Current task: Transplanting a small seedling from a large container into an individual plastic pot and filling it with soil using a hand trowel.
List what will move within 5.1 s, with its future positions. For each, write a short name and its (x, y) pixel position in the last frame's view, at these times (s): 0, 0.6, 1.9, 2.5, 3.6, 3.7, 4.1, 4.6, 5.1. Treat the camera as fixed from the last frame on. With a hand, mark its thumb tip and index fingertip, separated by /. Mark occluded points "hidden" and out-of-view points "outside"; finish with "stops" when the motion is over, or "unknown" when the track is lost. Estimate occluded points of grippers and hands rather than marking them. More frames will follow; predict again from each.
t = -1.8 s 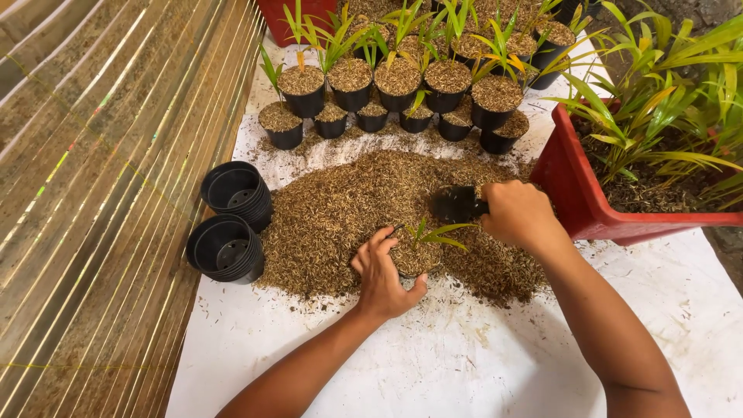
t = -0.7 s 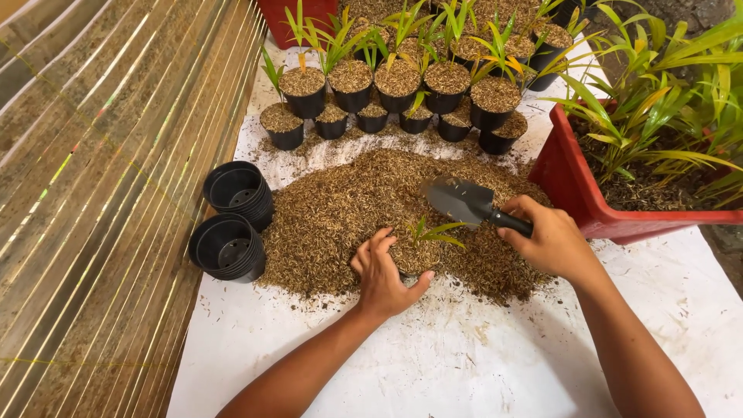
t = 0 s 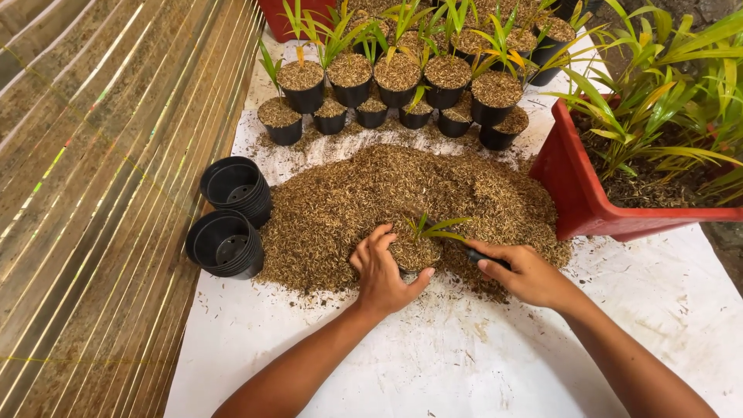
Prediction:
black hand trowel: (462, 247) (449, 247) (460, 205) (453, 235) (460, 184) (449, 180) (457, 201) (460, 201) (464, 202)
right hand: (486, 266)/(473, 250) (474, 270)/(463, 258) (481, 222)/(472, 201) (480, 266)/(469, 249) (482, 202)/(481, 190) (472, 195)/(465, 187) (476, 212)/(475, 200) (482, 215)/(479, 202) (495, 223)/(485, 203)

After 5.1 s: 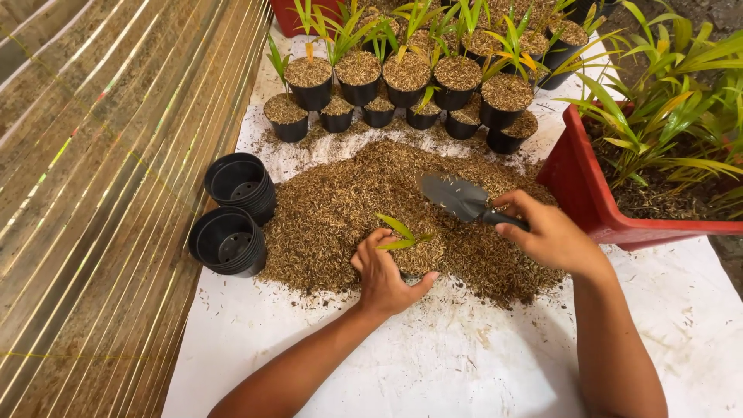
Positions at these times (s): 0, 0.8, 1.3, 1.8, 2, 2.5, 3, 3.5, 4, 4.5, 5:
black hand trowel: (474, 206) (444, 240) (450, 232) (460, 238) (462, 235) (447, 200) (475, 217) (456, 243) stops
right hand: (505, 228)/(494, 208) (473, 266)/(454, 249) (473, 266)/(459, 240) (483, 271)/(469, 249) (489, 262)/(476, 239) (461, 216)/(458, 205) (502, 238)/(493, 218) (483, 274)/(469, 257) (482, 276)/(469, 259) (483, 273)/(470, 251) (483, 272)/(470, 252)

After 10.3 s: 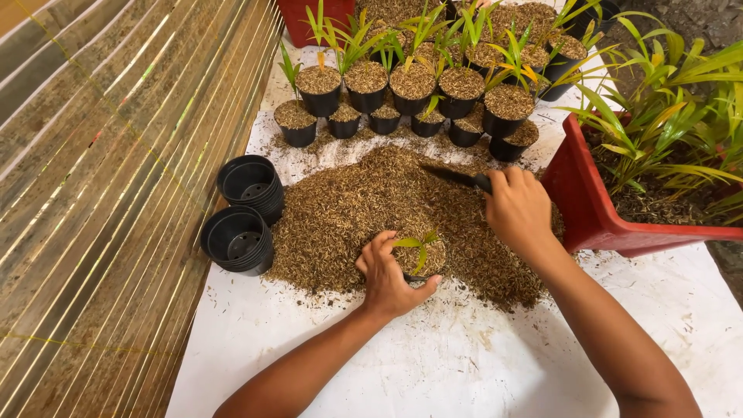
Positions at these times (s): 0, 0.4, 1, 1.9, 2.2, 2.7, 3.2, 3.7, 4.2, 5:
black hand trowel: (462, 179) (414, 144) (430, 162) (420, 165) (433, 165) (440, 187) (437, 222) (441, 224) (438, 236) (459, 219)
right hand: (487, 194)/(492, 178) (435, 156)/(436, 137) (454, 168)/(448, 156) (439, 177)/(436, 165) (463, 183)/(457, 168) (464, 213)/(464, 199) (471, 230)/(463, 235) (472, 230)/(467, 243) (470, 244)/(467, 262) (472, 244)/(472, 240)

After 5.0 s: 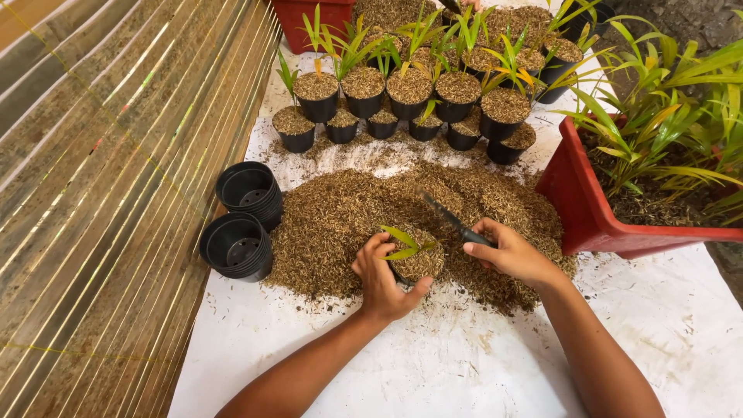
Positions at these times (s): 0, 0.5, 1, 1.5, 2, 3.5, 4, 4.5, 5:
black hand trowel: (456, 223) (451, 215) (440, 213) (440, 213) (440, 213) (440, 213) (440, 213) (440, 213) (444, 220)
small black pot with seedling: (416, 260) (415, 259) (420, 261) (419, 261) (417, 257) (344, 134) (328, 143) (327, 145) (324, 149)
left hand: (432, 277)/(397, 247) (394, 251)/(391, 248) (434, 284)/(404, 244) (434, 286)/(402, 247) (427, 284)/(399, 244) (363, 153)/(327, 121) (352, 155)/(308, 132) (347, 154)/(303, 135) (417, 296)/(404, 297)
right hand: (470, 248)/(470, 244) (449, 245)/(462, 245) (449, 241)/(453, 236) (451, 243)/(446, 233) (451, 242)/(448, 233) (452, 242)/(448, 233) (452, 241)/(448, 232) (452, 241)/(448, 232) (445, 248)/(469, 249)

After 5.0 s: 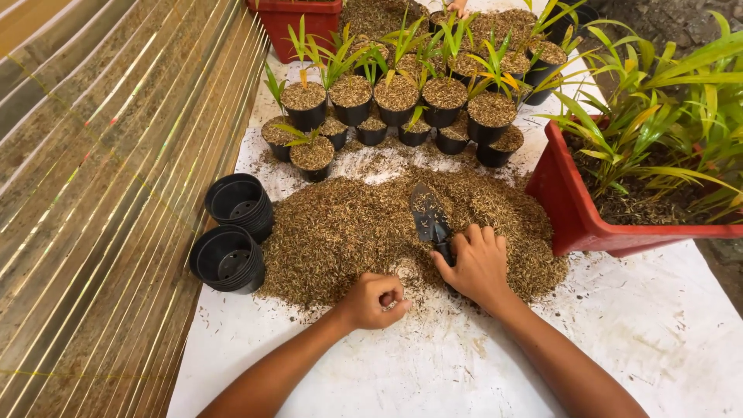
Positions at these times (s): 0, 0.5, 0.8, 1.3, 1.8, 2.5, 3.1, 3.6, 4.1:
black hand trowel: (434, 225) (428, 240) (403, 303) (424, 267) (417, 300) (424, 297) (465, 242) (475, 189) (438, 181)
left hand: (409, 303)/(396, 305) (363, 260)/(365, 263) (322, 215)/(317, 203) (319, 215)/(316, 205) (324, 215)/(319, 205) (328, 214)/(325, 209) stops
right hand: (436, 253)/(460, 254) (453, 266)/(460, 251) (440, 313)/(427, 306) (450, 292)/(451, 275) (435, 318)/(442, 317) (448, 321)/(452, 317) (484, 272)/(491, 266) (488, 221)/(504, 200) (453, 189)/(458, 181)

